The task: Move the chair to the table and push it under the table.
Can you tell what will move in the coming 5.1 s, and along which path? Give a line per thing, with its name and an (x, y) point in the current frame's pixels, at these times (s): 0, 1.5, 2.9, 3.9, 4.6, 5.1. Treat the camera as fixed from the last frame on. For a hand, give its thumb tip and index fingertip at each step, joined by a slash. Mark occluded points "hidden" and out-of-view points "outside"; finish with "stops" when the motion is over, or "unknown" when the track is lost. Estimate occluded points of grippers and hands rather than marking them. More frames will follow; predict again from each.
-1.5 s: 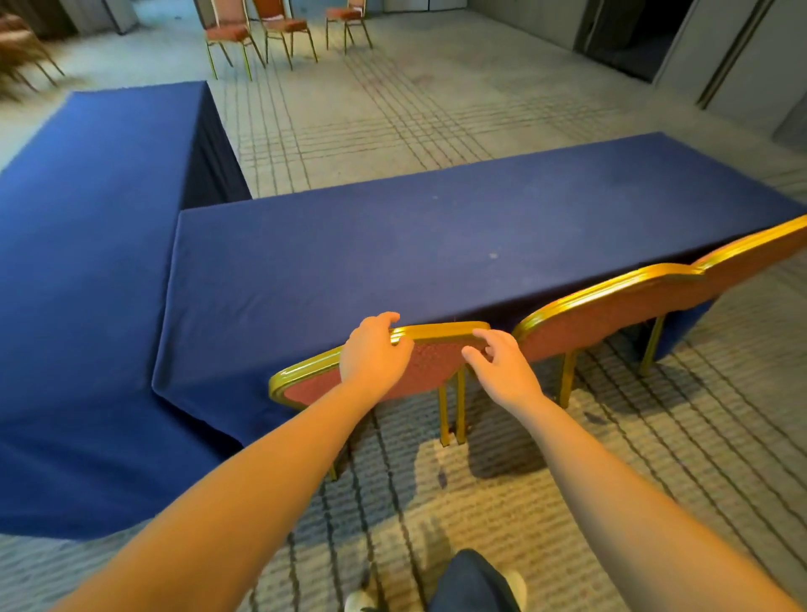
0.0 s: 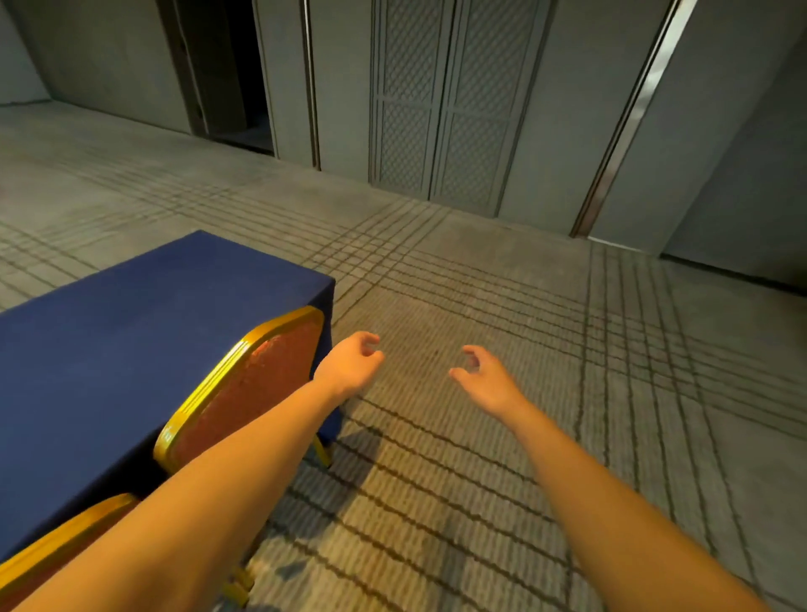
left hand: (380, 350)/(378, 337) (331, 160)/(324, 162) (137, 96)/(128, 99) outside outside outside
right hand: (447, 372)/(460, 352) (360, 159)/(359, 158) (159, 93)/(156, 92) (2, 55)/outside outside outside

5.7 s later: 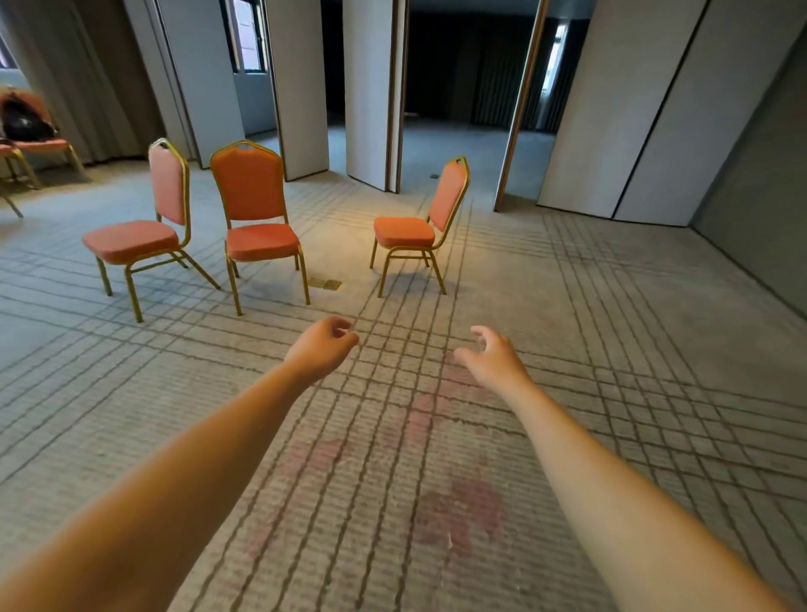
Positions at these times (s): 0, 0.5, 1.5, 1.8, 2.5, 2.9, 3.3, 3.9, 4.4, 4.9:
left hand: (359, 333)/(351, 325) (402, 238)/(394, 239) (415, 167)/(408, 170) (407, 169)/(401, 172) (395, 178)/(390, 183) (391, 197)/(387, 201) (388, 212)/(380, 216) (376, 219)/(373, 228) stops
right hand: (455, 345)/(470, 328) (457, 246)/(464, 239) (440, 171)/(444, 171) (431, 172)/(434, 172) (418, 180)/(420, 184) (417, 198)/(419, 201) (419, 216)/(422, 217) (426, 224)/(427, 230) stops

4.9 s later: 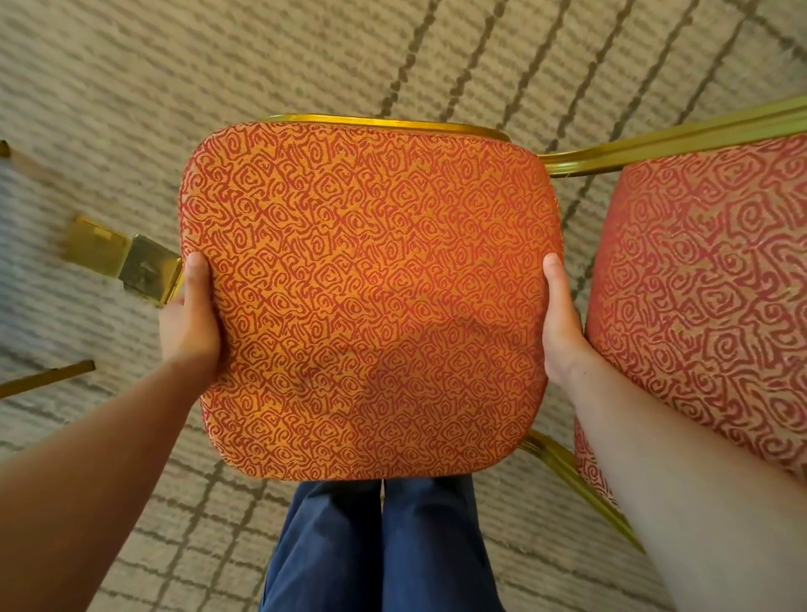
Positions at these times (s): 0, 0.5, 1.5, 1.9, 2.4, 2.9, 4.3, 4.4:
orange banquet chair with gold frame: (435, 300) (439, 303) outside hidden hidden hidden hidden hidden

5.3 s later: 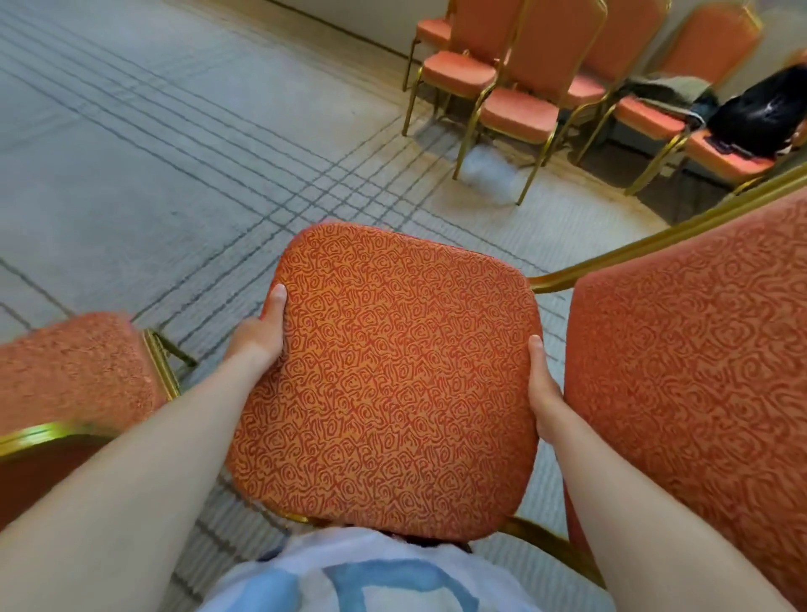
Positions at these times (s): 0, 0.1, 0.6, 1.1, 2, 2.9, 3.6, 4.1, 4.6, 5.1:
orange banquet chair with gold frame: (441, 384) (431, 341) (391, 181) (309, 109) (216, 2) outside outside outside outside outside
left hand: (281, 285)/(272, 325) (271, 245)/(262, 288) (263, 125)/(265, 172) (195, 69)/(200, 114) outside/(123, 8) outside outside outside outside outside
right hand: (527, 339)/(503, 363) (513, 295)/(490, 317) (439, 131)/(431, 166) (342, 62)/(344, 103) outside/(246, 2) outside outside outside outside outside

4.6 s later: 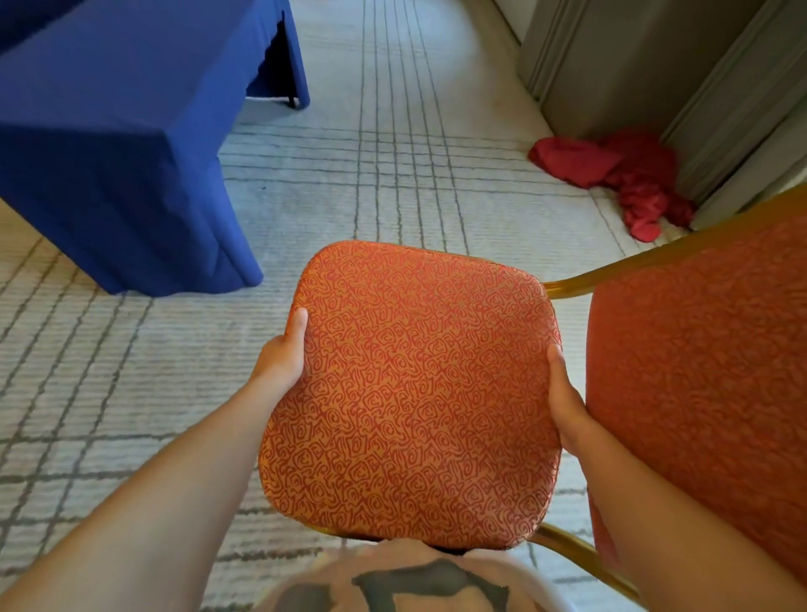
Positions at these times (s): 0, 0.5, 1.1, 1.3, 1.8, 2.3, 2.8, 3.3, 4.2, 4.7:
orange banquet chair with gold frame: (467, 399) (436, 239) (374, 118) (367, 96) (367, 46) (350, 17) outside (343, 6) (333, 60) (336, 73)
left hand: (302, 308)/(301, 343) (311, 163)/(307, 204) (271, 44)/(272, 86) (270, 26)/(273, 69) outside/(287, 26) outside outside outside (285, 30)/(288, 43) (287, 39)/(287, 58)
right hand: (550, 343)/(523, 374) (490, 184)/(479, 220) (411, 58)/(404, 102) (402, 44)/(395, 80) (394, 0)/(388, 28) outside/(372, 12) outside outside/(361, 2) (349, 36)/(347, 50) (352, 53)/(354, 63)

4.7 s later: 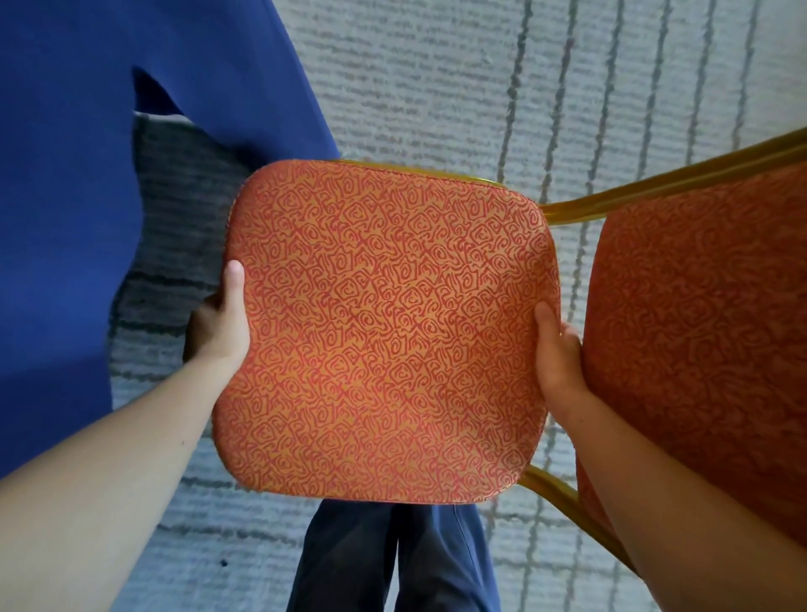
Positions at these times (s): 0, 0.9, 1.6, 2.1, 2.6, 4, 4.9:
orange banquet chair with gold frame: (444, 336) (453, 339) (453, 339) (453, 339) (453, 339) (453, 327) (416, 336)
left hand: (229, 261)/(245, 301) (352, 387)/(353, 371) unknown
right hand: (539, 304)/(532, 318) (656, 501)/(692, 440) unknown

